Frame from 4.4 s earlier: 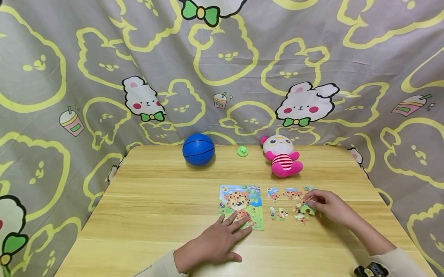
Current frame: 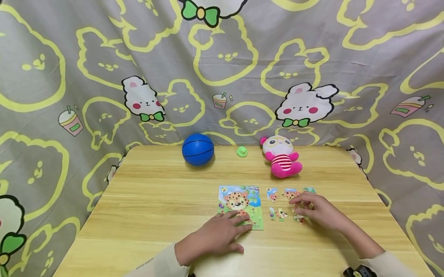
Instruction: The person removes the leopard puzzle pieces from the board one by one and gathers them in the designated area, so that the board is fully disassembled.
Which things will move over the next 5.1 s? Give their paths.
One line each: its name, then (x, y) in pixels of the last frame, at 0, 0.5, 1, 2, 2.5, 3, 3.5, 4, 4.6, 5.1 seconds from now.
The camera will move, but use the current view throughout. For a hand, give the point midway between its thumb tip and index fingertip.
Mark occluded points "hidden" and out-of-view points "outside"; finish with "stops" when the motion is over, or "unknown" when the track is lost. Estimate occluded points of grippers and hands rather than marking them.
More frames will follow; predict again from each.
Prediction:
left hand: (250, 241) (240, 238) (224, 237) (220, 238) unknown
right hand: (294, 209) (274, 210) (258, 210) (229, 219) (228, 219) (225, 217) (227, 219) (227, 217) (226, 213) (227, 209)

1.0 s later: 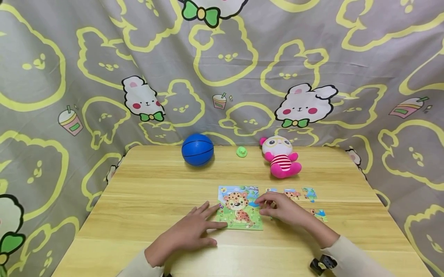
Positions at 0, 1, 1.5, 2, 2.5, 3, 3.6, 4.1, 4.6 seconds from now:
right hand: (258, 210) (228, 219) (227, 219) (225, 218) (226, 219) (227, 217) (226, 213) (227, 209) (229, 207)

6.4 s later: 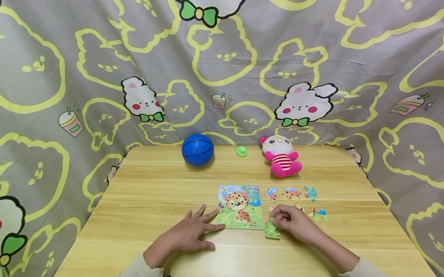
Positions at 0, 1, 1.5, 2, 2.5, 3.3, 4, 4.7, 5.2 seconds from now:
green grass corner puzzle piece: (273, 230) (280, 236) stops
right hand: (272, 222) (277, 228) (277, 228) (277, 229) (274, 227) (257, 220) (241, 217) (237, 218) (237, 219)

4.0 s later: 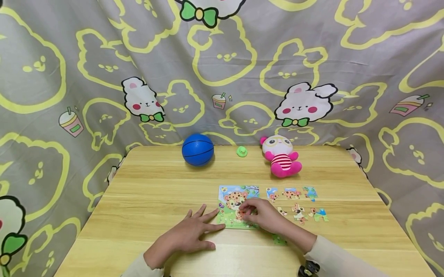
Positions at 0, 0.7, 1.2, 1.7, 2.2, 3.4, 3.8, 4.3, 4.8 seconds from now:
leopard paws puzzle piece: (239, 219) (239, 219) (240, 218) (239, 217) (239, 216) (245, 215) (255, 214) (268, 218) (283, 225)
right hand: (241, 217) (237, 218) (237, 219) (236, 218) (237, 214) (243, 210) (253, 211) (266, 215) (282, 220)

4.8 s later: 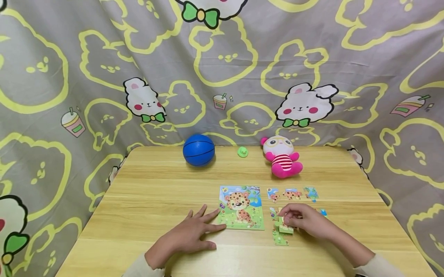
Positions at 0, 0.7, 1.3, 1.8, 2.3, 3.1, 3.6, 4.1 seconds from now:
leopard paws puzzle piece: (284, 225) (304, 235) (305, 237) (305, 237) (305, 237) (305, 241) stops
right hand: (283, 220) (301, 231) (302, 233) (303, 232) (303, 231) (292, 226) (275, 221) (260, 217)

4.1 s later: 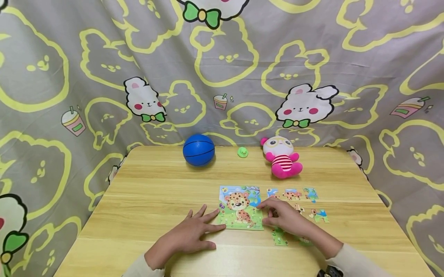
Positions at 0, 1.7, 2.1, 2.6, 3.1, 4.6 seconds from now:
green spotted corner puzzle piece: (255, 219) (254, 218) (254, 218) (260, 218) (274, 221) (327, 237)
right hand: (260, 217) (250, 215) (253, 213) (259, 213) (271, 215) (323, 231)

